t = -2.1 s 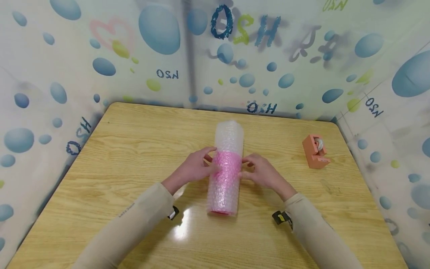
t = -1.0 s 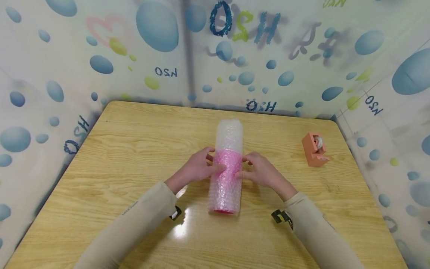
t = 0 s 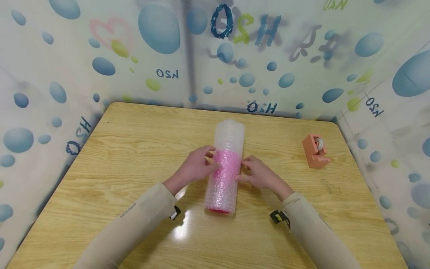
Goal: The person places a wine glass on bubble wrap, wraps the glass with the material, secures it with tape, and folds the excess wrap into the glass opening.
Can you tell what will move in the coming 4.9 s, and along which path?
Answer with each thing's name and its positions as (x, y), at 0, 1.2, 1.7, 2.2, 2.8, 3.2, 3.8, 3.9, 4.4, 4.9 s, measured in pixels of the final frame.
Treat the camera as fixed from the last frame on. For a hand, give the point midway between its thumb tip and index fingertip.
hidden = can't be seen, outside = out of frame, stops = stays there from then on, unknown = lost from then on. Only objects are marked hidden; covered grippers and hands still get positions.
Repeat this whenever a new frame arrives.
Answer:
right hand: (234, 172) (233, 167) (234, 167) (235, 167) (234, 163) (234, 163) (233, 165) (233, 165) (235, 166) (234, 169)

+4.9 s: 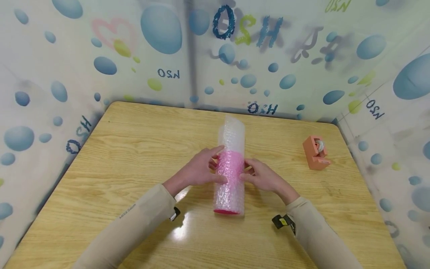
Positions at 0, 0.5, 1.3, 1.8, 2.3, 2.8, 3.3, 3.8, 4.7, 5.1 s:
left hand: (222, 163) (224, 166) (227, 167) (230, 167) stops
right hand: (234, 170) (237, 170) (236, 170) (237, 171) (242, 170) (253, 164) (283, 150) (313, 150) (317, 158) (317, 160)

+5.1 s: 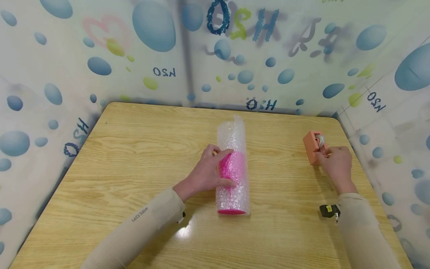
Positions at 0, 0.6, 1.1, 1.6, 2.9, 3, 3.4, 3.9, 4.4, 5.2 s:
piece of clear tape: hidden hidden hidden (323, 156) (324, 160) (324, 160) (325, 160) (323, 165) (320, 172) (295, 163)
right hand: (317, 156) (316, 154) (319, 151) (326, 153) (320, 162) (320, 162) (321, 164) (322, 168) (316, 171) (293, 165)

